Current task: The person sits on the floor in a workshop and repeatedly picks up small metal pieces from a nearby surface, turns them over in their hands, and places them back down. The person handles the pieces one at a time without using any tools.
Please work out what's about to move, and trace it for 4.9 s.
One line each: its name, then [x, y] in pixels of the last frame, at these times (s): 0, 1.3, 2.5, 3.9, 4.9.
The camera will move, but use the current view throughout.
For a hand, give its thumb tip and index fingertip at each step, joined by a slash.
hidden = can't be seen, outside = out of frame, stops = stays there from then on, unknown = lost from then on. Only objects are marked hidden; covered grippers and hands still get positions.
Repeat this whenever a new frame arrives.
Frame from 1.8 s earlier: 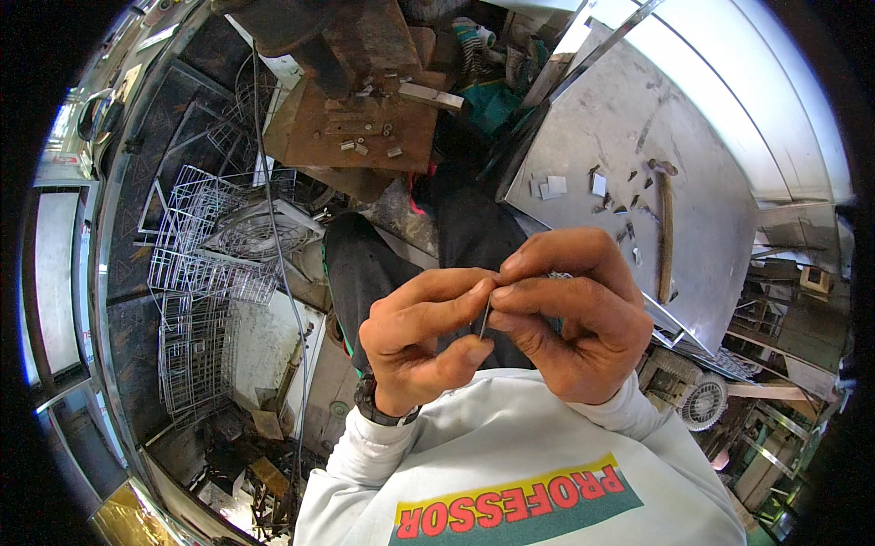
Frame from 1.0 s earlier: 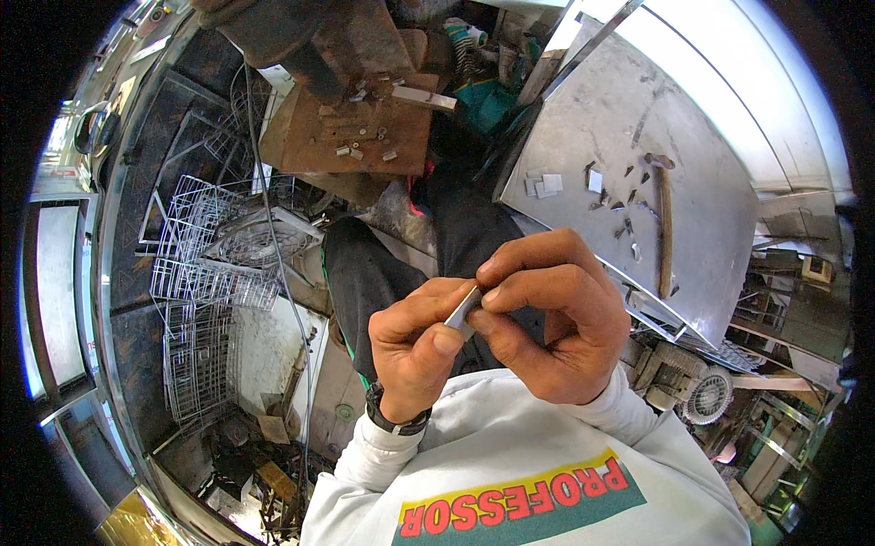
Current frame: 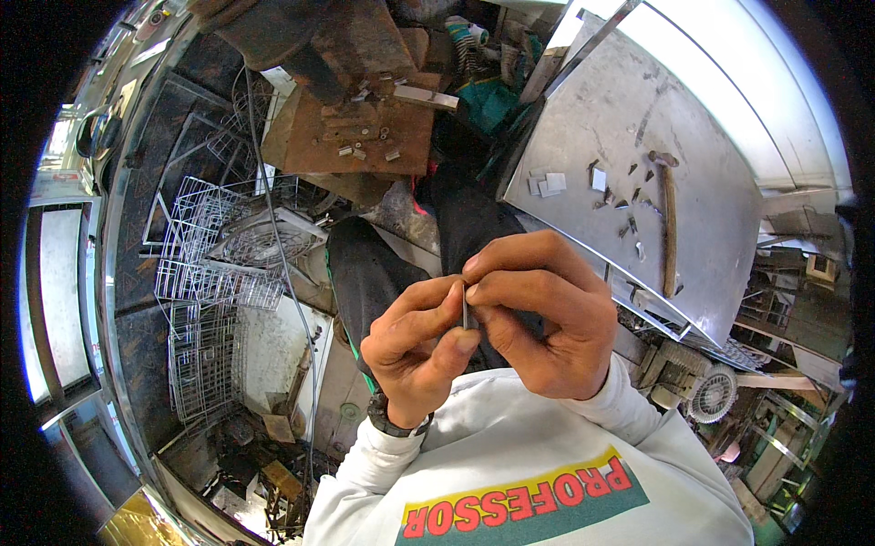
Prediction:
small square metal plate: [465, 308] [480, 255] hidden hidden hidden
small square metal plate: [599, 179] [599, 179] [608, 188] [443, 215] [447, 196]
left hand: [469, 337]/[458, 294] [457, 248]/[471, 236] [524, 204]/[515, 183] [450, 234]/[444, 208] [455, 226]/[447, 193]
right hand: [482, 308]/[480, 296] [481, 280]/[482, 265] [594, 199]/[601, 175] [451, 211]/[444, 200] [455, 199]/[447, 181]

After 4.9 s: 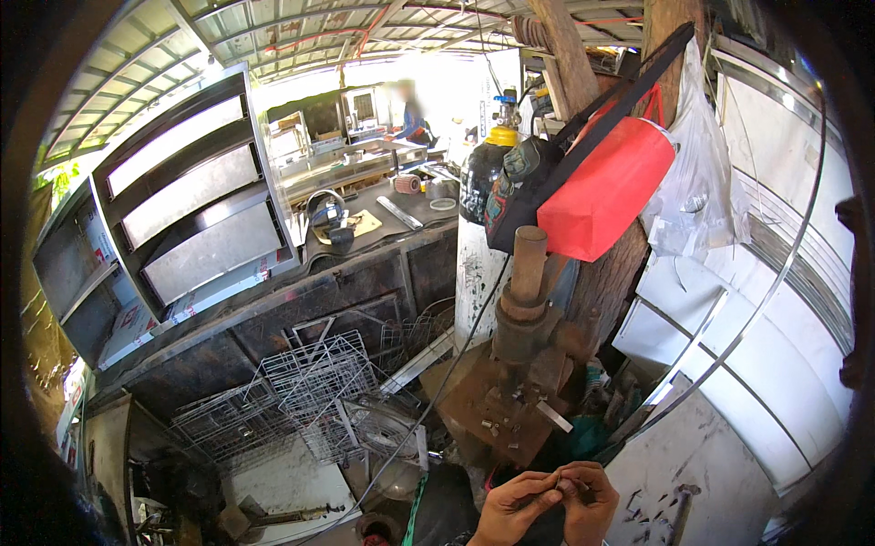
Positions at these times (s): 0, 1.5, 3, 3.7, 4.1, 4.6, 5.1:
small square metal plate: [559, 480] [541, 484] [545, 487] [546, 485] [543, 473] [540, 484] [544, 496]
left hand: [549, 497]/[554, 480] [539, 493]/[544, 484] [538, 501]/[544, 485] [539, 501]/[541, 485] [528, 491]/[537, 473] [511, 502]/[527, 474] [530, 523]/[536, 492]
right hand: [561, 483]/[565, 474] [550, 488]/[551, 481] [549, 490]/[552, 483] [553, 488]/[554, 479] [548, 488]/[554, 480] [554, 489]/[565, 477] [543, 502]/[552, 488]

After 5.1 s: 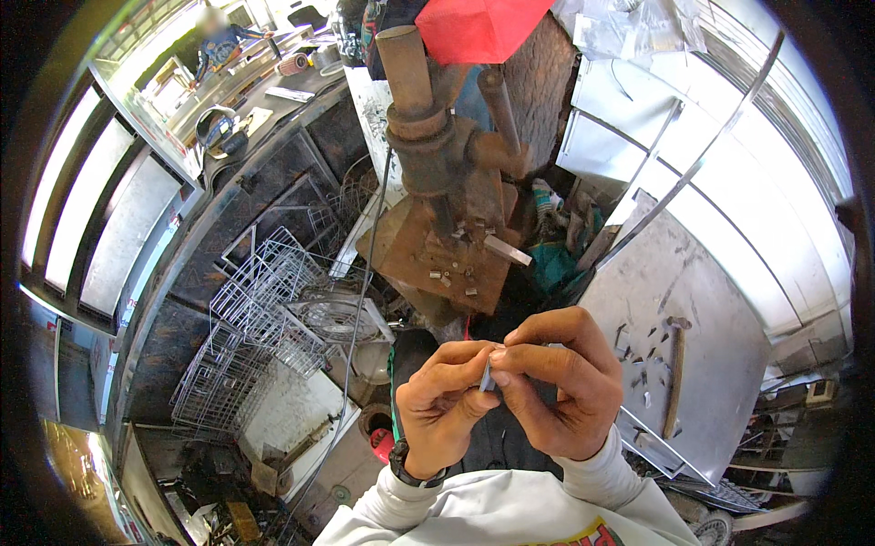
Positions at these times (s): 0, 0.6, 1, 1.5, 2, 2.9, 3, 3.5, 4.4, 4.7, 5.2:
small square metal plate: [488, 374] [499, 367] [494, 361] [499, 362] [482, 351] [479, 362] [479, 362] [484, 362] [478, 351] [480, 351] [479, 342]
left hand: [492, 404]/[487, 360] [500, 387]/[497, 355] [484, 380]/[485, 348] [487, 380]/[492, 354] [471, 368]/[473, 342] [474, 376]/[475, 346] [476, 378]/[477, 348] [485, 377]/[488, 357] [479, 367]/[484, 350] [479, 367]/[481, 347] [471, 368]/[469, 322]
right hand: [501, 372]/[502, 355] [503, 365]/[506, 352] [505, 355]/[504, 340] [508, 357]/[513, 350] [492, 355]/[496, 344] [484, 363]/[487, 350] [485, 363]/[487, 351] [490, 360]/[491, 347] [491, 352]/[488, 345] [490, 355]/[489, 345] [499, 340]/[506, 316]

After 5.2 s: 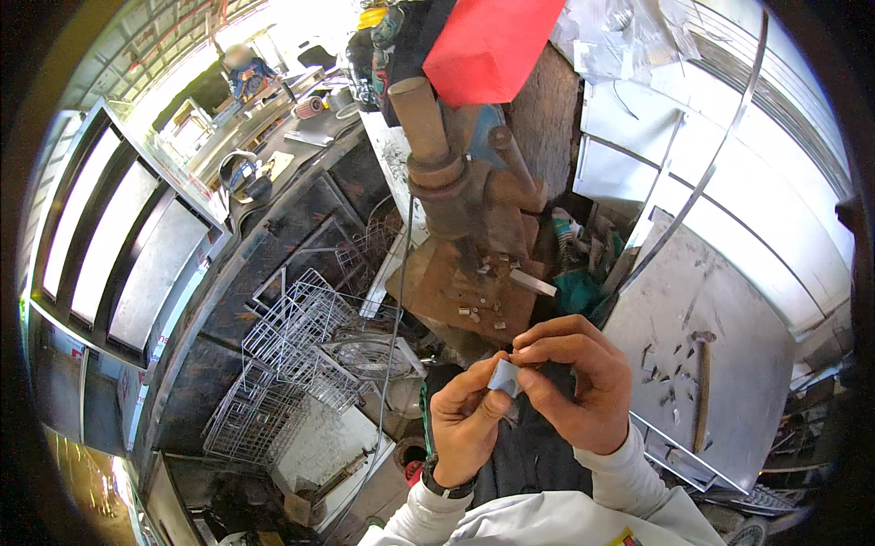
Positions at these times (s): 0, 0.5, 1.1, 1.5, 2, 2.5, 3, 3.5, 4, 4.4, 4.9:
small square metal plate: [505, 378] [515, 379] [520, 385] [520, 385] [514, 388] [513, 382] [512, 387] [507, 386] [510, 385] [516, 383] [513, 398]
left hand: [499, 402]/[496, 360] [519, 399]/[511, 372] [525, 397]/[519, 375] [523, 398]/[517, 374] [514, 403]/[513, 382] [517, 402]/[513, 382] [512, 404]/[511, 380] [509, 404]/[506, 381] [515, 403]/[513, 382] [512, 405]/[515, 374] [508, 426]/[512, 382]
right hand: [523, 376]/[528, 354] [520, 380]/[518, 366] [525, 381]/[522, 371] [526, 381]/[525, 372] [520, 386]/[518, 377] [520, 385]/[519, 374] [518, 388]/[518, 375] [514, 384]/[514, 374] [518, 387]/[516, 376] [537, 384]/[541, 368] [531, 396]/[532, 384]

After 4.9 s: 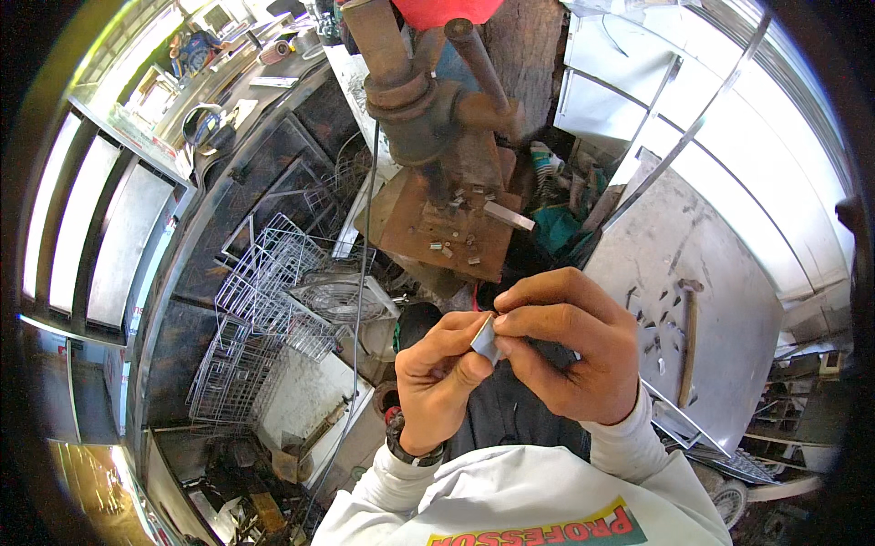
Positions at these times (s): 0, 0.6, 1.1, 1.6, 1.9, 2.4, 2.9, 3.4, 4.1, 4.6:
small square metal plate: [485, 340] [493, 364] [497, 367] [495, 357] [495, 356] [494, 355] [491, 353] [489, 350] [479, 347] [483, 363]
left hand: [481, 373]/[485, 320] [499, 395]/[493, 347] [508, 395]/[498, 348] [506, 378]/[499, 349] [506, 380]/[498, 350] [506, 382]/[496, 348] [499, 377]/[494, 346] [476, 372]/[486, 337] [473, 371]/[473, 341] [486, 394]/[472, 340]
right hand: [508, 338]/[508, 323] [509, 358]/[509, 342] [509, 363]/[510, 344] [511, 353]/[509, 336] [510, 354]/[508, 337] [514, 347]/[505, 336] [505, 351]/[506, 335] [511, 348]/[512, 332] [502, 343]/[501, 328] [497, 361]/[500, 344]

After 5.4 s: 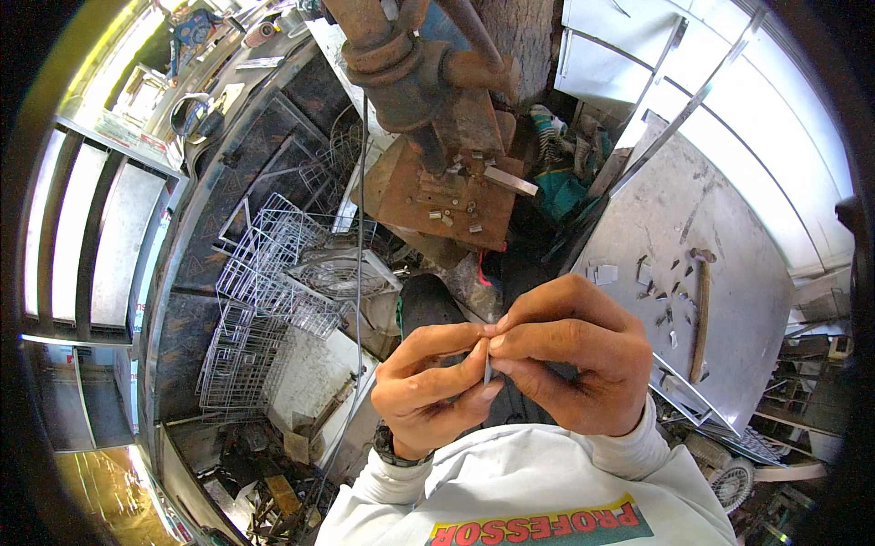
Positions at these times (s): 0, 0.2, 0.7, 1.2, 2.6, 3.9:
small square metal plate: [488, 364] [487, 360] [473, 359] [474, 355] [511, 315] [600, 269]
left hand: [502, 387]/[490, 359] [500, 381]/[490, 355] [488, 392]/[470, 355] [492, 378]/[477, 350] [510, 332]/[514, 308] [668, 537]/outside
right hand: [500, 360]/[502, 345] [502, 356]/[502, 343] [491, 354]/[495, 336] [493, 349]/[489, 336] [535, 315]/[541, 300] [612, 318]/[610, 312]

